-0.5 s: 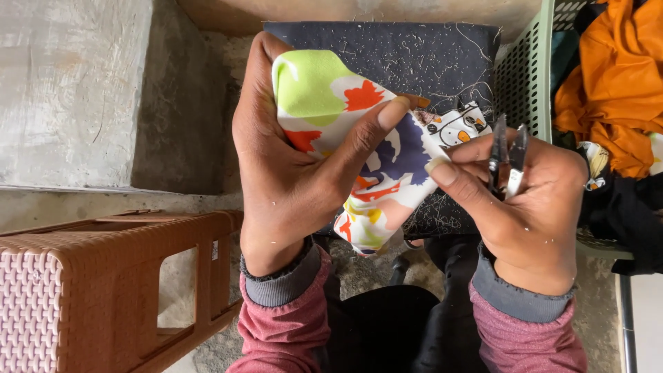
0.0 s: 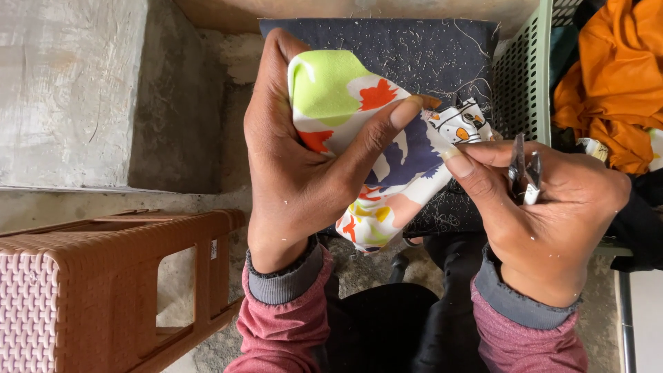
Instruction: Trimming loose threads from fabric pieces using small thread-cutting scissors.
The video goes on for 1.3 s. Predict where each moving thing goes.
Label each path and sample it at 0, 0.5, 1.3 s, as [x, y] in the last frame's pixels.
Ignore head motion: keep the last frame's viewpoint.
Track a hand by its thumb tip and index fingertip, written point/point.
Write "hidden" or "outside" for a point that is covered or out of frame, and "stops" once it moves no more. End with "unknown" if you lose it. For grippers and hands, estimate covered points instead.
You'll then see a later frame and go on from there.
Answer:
colorful patterned fabric piece: [375, 145] [364, 157] [378, 151]
small thread-cutting scissors: [524, 176] [508, 145] [498, 165]
left hand: [412, 102]/[339, 91] [419, 118]/[343, 122] [421, 94]/[348, 94]
right hand: [455, 146]/[469, 151] [428, 169]/[438, 132] [429, 173]/[447, 177]

